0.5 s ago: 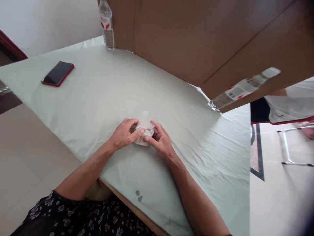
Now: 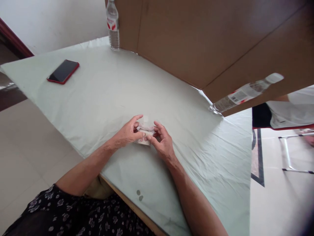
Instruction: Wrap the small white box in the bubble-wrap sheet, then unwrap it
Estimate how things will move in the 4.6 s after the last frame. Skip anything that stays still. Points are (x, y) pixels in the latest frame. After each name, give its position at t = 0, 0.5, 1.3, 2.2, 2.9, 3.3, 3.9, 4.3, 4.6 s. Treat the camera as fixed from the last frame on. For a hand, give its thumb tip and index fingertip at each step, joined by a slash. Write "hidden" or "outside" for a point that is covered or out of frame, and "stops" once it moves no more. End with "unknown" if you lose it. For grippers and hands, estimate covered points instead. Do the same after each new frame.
small white box with red logo: (145, 138) (145, 138) (144, 133) (141, 132) (145, 133) (147, 130) stops
left hand: (146, 134)/(143, 116) (145, 134)/(142, 117) (145, 127)/(146, 128) (142, 129)/(145, 125) (144, 130)/(146, 126) (143, 129)/(144, 120) (142, 134)/(144, 118) stops
right hand: (147, 136)/(152, 121) (152, 124)/(150, 121) (146, 124)/(143, 126) (144, 132)/(140, 129) (143, 139)/(147, 121) (146, 136)/(149, 121) (144, 137)/(150, 119) (147, 135)/(151, 120) (146, 135)/(150, 121)

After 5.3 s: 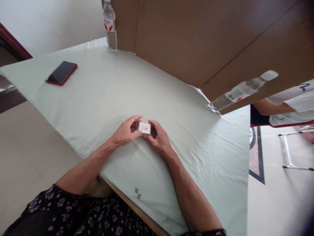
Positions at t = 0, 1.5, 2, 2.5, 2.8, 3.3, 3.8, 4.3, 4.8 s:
small white box with red logo: (145, 128) (145, 129) (144, 129) (143, 128) (144, 129) (146, 135) (149, 136) (149, 133) (152, 134)
translucent bubble-wrap sheet: (145, 128) (145, 129) (144, 129) (143, 127) (144, 129) (146, 132) (150, 131) (149, 129) (152, 128)
left hand: (140, 132)/(142, 117) (139, 132)/(142, 118) (139, 132)/(142, 118) (140, 132)/(143, 118) (142, 130)/(142, 118) (146, 136)/(146, 118) (145, 142)/(148, 120) (145, 139)/(146, 118) (148, 141)/(149, 118)
right hand: (144, 135)/(147, 121) (145, 135)/(148, 120) (145, 135)/(148, 121) (146, 127)/(143, 127) (148, 123)/(145, 125) (155, 121)/(152, 123) (166, 117)/(164, 120) (163, 120)/(160, 115) (160, 118)/(158, 123)

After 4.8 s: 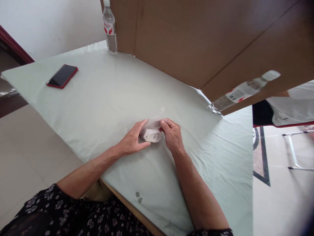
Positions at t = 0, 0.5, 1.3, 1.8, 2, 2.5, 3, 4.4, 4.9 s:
small white box with red logo: (152, 136) (153, 143) (150, 135) (149, 131) (149, 131) (149, 131) (149, 131) (193, 140) (193, 140)
translucent bubble-wrap sheet: (152, 130) (155, 131) (154, 125) (151, 121) (153, 122) (148, 119) (151, 131) (147, 130) (145, 130)
left hand: (149, 143)/(149, 120) (149, 140)/(149, 126) (148, 133)/(144, 122) (129, 123)/(128, 124) (130, 122)/(130, 117) (139, 125)/(139, 118) (144, 134)/(146, 124) (140, 142)/(142, 124) (135, 147)/(135, 123)
right hand: (160, 120)/(158, 125) (170, 117)/(170, 114) (162, 122)/(161, 127) (170, 120)/(168, 122) (175, 119)/(173, 117) (159, 127)/(156, 124) (156, 166)/(148, 167) (153, 134)/(153, 122) (153, 132)/(155, 122)

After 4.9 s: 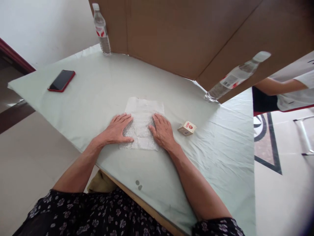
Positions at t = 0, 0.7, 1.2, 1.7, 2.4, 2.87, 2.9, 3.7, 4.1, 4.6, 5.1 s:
small white box with red logo: (187, 128) (187, 128) (187, 128) (187, 128) (187, 128) (187, 128) (187, 128) (145, 122) stops
translucent bubble-wrap sheet: (143, 124) (142, 123) (142, 124) (145, 123) (145, 123) (146, 124) (146, 124) (146, 124) (146, 124) (146, 124) (145, 115)
left hand: (134, 140)/(132, 118) (131, 141)/(131, 118) (129, 138)/(130, 118) (140, 136)/(140, 121) (140, 138)/(139, 118) (139, 137)/(138, 115) (139, 137)/(138, 115) (140, 138)/(138, 114) (138, 136)/(137, 115) (130, 144)/(137, 138) (136, 125)/(137, 126)
right hand: (150, 125)/(152, 116) (152, 125)/(153, 116) (152, 125)/(153, 116) (152, 125)/(153, 116) (153, 126)/(155, 116) (176, 123)/(180, 112) (178, 125)/(182, 114) (145, 128)/(141, 113) (146, 128)/(144, 116) (145, 128)/(144, 116) (156, 126)/(153, 113)

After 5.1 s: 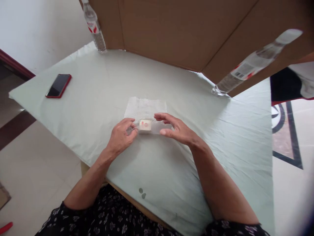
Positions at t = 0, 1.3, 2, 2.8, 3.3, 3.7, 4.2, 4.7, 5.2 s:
small white box with red logo: (145, 125) (147, 130) (143, 132) (142, 130) (142, 131) (142, 130) (143, 131) (144, 132) (149, 131)
translucent bubble-wrap sheet: (146, 117) (148, 120) (147, 118) (146, 120) (145, 120) (147, 119) (149, 117) (153, 117) (155, 121)
left hand: (135, 130)/(136, 131) (144, 126)/(142, 130) (144, 125)/(142, 129) (127, 126)/(122, 120) (130, 129)/(123, 121) (134, 130)/(131, 133) (137, 127)/(135, 128) (140, 132)/(148, 130) (144, 130)/(147, 130)
right hand: (157, 131)/(153, 116) (151, 126)/(156, 131) (148, 134)/(142, 133) (145, 134)/(139, 129) (144, 133)/(138, 128) (144, 133)/(138, 128) (143, 133)/(138, 125) (148, 136)/(142, 121) (171, 130)/(169, 124)

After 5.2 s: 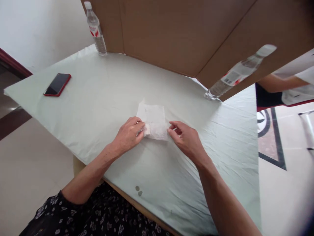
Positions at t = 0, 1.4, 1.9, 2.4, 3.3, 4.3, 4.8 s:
small white box with red logo: (147, 130) (144, 132) (147, 131) (147, 132) (145, 131) (142, 136) (145, 133)
translucent bubble-wrap sheet: (153, 121) (144, 118) (146, 118) (146, 119) (145, 121) (143, 135) (144, 128)
left hand: (142, 129)/(145, 129) (142, 131)/(144, 119) (142, 130)/(147, 123) (143, 129)/(149, 126) (142, 129)/(141, 122) (138, 139)/(143, 129) (143, 127)/(142, 130)
right hand: (168, 129)/(165, 124) (148, 131)/(143, 116) (152, 122)/(148, 112) (150, 112)/(153, 110) (144, 110)/(147, 113) (145, 134)/(140, 134) (142, 137)/(145, 116)

